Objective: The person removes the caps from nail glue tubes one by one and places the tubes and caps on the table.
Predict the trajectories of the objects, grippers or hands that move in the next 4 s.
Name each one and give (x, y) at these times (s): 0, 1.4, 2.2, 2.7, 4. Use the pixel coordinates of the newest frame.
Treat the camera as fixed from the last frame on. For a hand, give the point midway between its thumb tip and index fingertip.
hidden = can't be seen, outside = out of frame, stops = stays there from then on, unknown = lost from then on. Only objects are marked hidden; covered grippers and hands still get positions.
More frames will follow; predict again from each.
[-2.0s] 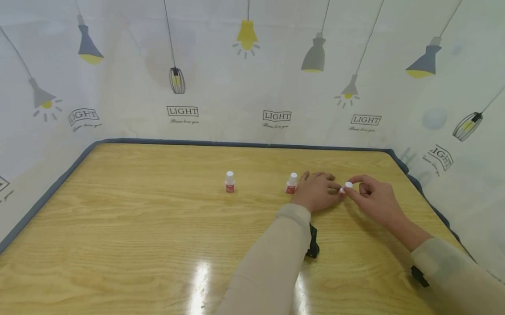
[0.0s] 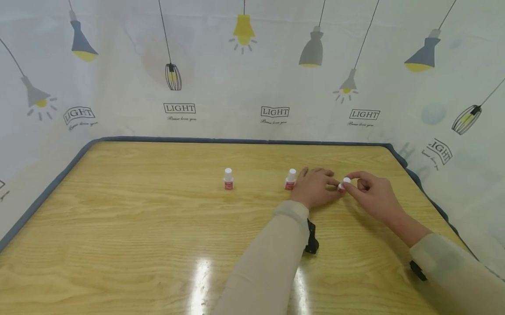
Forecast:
white glue cap with brush: (346, 181) (350, 179) (351, 179) (353, 176) (369, 174)
right hand: (339, 181) (343, 178) (344, 178) (346, 176) (361, 173)

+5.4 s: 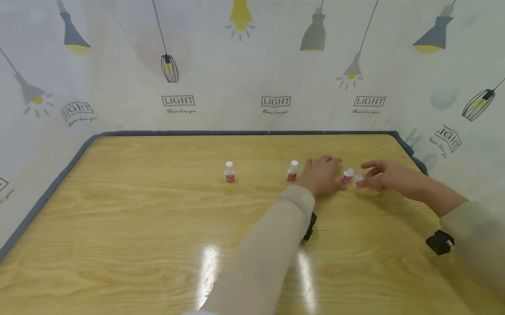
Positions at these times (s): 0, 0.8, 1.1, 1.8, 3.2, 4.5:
left hand: (340, 172) (301, 151) (292, 166) (291, 176) unknown
right hand: (353, 171) (317, 142) (298, 152) (290, 165) stops

